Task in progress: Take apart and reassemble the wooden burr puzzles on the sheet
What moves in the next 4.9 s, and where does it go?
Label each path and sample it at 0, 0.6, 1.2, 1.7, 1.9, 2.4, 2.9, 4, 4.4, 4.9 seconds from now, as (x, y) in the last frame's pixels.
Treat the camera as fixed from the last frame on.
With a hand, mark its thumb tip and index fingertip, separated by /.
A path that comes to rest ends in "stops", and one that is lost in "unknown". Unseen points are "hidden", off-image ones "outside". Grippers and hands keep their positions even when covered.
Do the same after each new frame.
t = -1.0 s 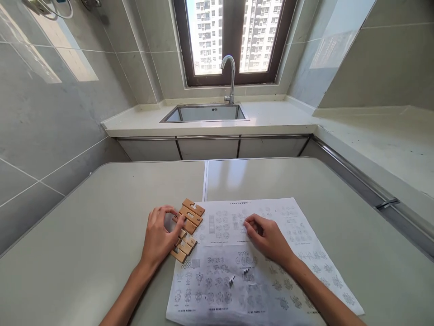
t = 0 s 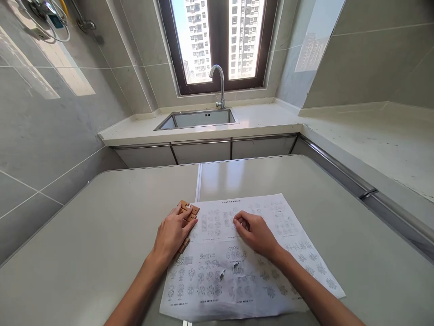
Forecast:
dark flat notched wooden piece marked 3: (195, 224) (208, 224) (225, 238) (224, 237) (222, 238) (214, 231) (214, 226) (226, 223) stops
dark flat wooden piece with oval slot: (189, 215) (210, 219) (231, 229) (230, 230) (230, 230) (229, 230) (230, 229) (235, 213) (234, 214) (231, 217)
dark flat wooden piece with side notch: (191, 208) (212, 211) (234, 216) (233, 218) (232, 218) (238, 222) stops
left hand: (194, 219)/(195, 211) (216, 228)/(217, 216) (235, 248)/(228, 214) (232, 247)/(225, 218) (227, 245)/(225, 217) (216, 233)/(212, 224) (213, 230)/(208, 231) (222, 227)/(223, 242) stops
right hand: (235, 221)/(236, 227) (236, 220)/(236, 226) (238, 219)/(238, 217) (236, 227)/(235, 220) (234, 235)/(234, 224) (233, 238)/(233, 228) (235, 234)/(238, 235) (240, 222)/(234, 216) (239, 224)/(231, 210) (237, 229)/(227, 210)

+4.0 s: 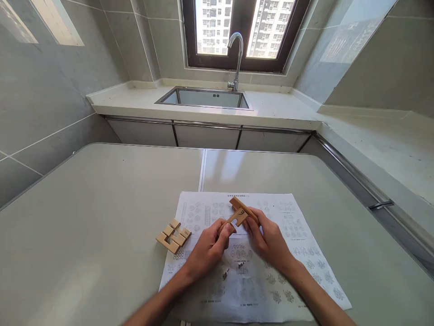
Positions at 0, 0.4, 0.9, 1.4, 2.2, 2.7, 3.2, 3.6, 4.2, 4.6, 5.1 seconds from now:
dark flat notched wooden piece marked 3: (235, 219) (234, 219) (233, 220) (234, 217) (235, 216) (235, 214) (235, 214) (235, 213) (230, 209) stops
dark flat wooden piece with oval slot: (244, 209) (244, 210) (241, 213) (232, 223) (231, 220) (231, 221) (232, 222) (232, 221) (228, 216) (231, 220) (231, 219)
dark flat wooden piece with side notch: (234, 204) (234, 204) (234, 204) (234, 204) (234, 204) (234, 204) (234, 204) (234, 204) (234, 204) (243, 212) (251, 217)
left hand: (232, 224)/(230, 240) (231, 224)/(231, 238) (231, 224)/(227, 239) (230, 224)/(226, 237) (232, 223)/(230, 237) (233, 224)/(232, 237) (233, 224)/(232, 237) (233, 223)/(234, 235) (230, 218)/(233, 228) (235, 223)/(240, 230) (235, 223)/(240, 230)
right hand: (249, 219)/(242, 212) (248, 221)/(240, 205) (246, 227)/(238, 206) (241, 234)/(231, 214) (241, 233)/(233, 216) (245, 233)/(237, 226) (244, 232)/(236, 223) (243, 232)/(236, 224) (246, 221)/(246, 213) (248, 221)/(246, 209) (251, 213)/(252, 218)

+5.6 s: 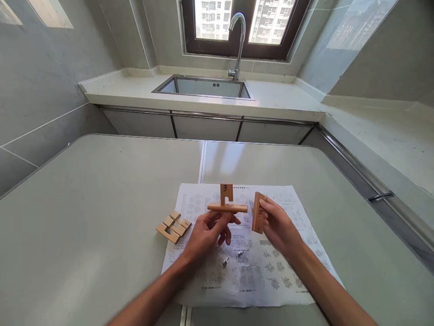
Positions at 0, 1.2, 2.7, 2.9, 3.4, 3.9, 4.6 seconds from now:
dark flat notched wooden piece marked 3: (226, 199) (227, 200) (238, 215) (242, 216) (261, 189) (286, 187) (286, 189)
dark flat wooden piece with oval slot: (227, 208) (225, 209) (250, 227) (251, 226) (261, 189) (286, 187) (287, 189)
dark flat wooden piece with side notch: (258, 213) (249, 213) (235, 234) (238, 234) (261, 190) (286, 188) (284, 189)
left hand: (233, 211)/(239, 216) (234, 212)/(239, 226) (251, 239)/(257, 254) (253, 240)/(256, 257) (253, 236)/(256, 241) (254, 241)/(254, 246) (255, 242)/(255, 247)
right hand: (259, 201)/(261, 210) (258, 206)/(253, 216) (249, 217)/(247, 230) (249, 218)/(250, 228) (270, 192)/(270, 200) (296, 187)/(295, 198) (293, 189)/(294, 200)

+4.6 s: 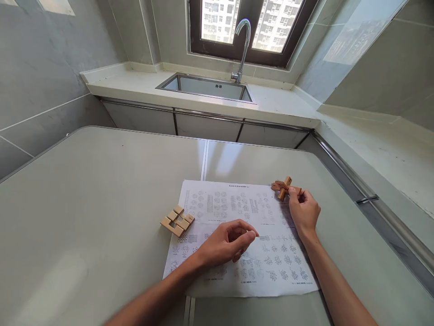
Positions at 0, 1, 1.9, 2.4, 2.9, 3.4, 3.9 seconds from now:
light wooden bar with wide notch: (171, 226) hidden (187, 223) (226, 222) (222, 215) (228, 213) (234, 219)
light wooden bar with narrow notch: (178, 220) hidden (202, 221) (245, 221) stops
light notched wooden bar with marked end: (184, 215) (184, 215) (201, 212) (240, 218) (239, 218) (239, 213) (233, 215)
left hand: (259, 234)/(257, 240) (205, 223)/(205, 214) (204, 224)/(195, 203) (237, 230)/(241, 208) (234, 233)/(227, 203) (238, 231)/(232, 201) (243, 240)/(237, 206)
right hand: (291, 188)/(292, 199) (247, 210)/(250, 216) (248, 210)/(250, 218) (246, 213)/(247, 219) (237, 234)/(240, 226) (248, 221)/(239, 213) (244, 219)/(240, 215)

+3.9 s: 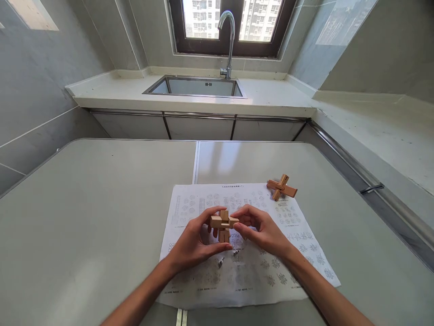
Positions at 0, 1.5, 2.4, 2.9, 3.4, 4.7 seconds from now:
light wooden bar with wide notch: (224, 225) (217, 216) (212, 210) (214, 213) (216, 216) (226, 235)
light wooden bar with narrow notch: (222, 235) (222, 235) (229, 214) (236, 219) (236, 223) (233, 234)
light notched wooden bar with marked end: (223, 222) (217, 212) (211, 205) (213, 208) (215, 210) (226, 228)
left hand: (234, 249)/(227, 211) (228, 234)/(219, 204) (223, 223)/(211, 198) (225, 229)/(213, 199) (226, 235)/(215, 201) (234, 254)/(233, 218)
right hand: (234, 226)/(231, 221) (235, 217)/(230, 209) (233, 223)/(232, 218) (239, 232)/(233, 207) (240, 240)/(232, 210) (237, 243)/(223, 223)

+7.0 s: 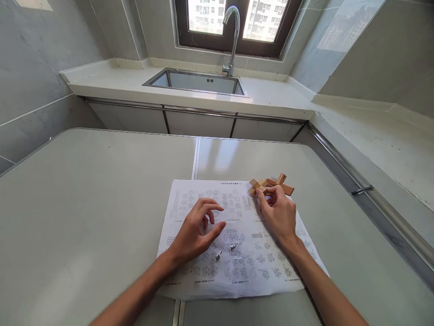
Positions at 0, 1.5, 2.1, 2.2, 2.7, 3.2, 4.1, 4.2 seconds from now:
left hand: (224, 223)/(226, 213) (207, 205)/(193, 225) (194, 194)/(189, 221) stops
right hand: (258, 190)/(264, 195) (236, 212)/(248, 225) (237, 211)/(253, 225) (237, 211)/(253, 226) (237, 211)/(252, 226) (237, 211)/(252, 225) (237, 209)/(253, 221) (236, 209)/(252, 222)

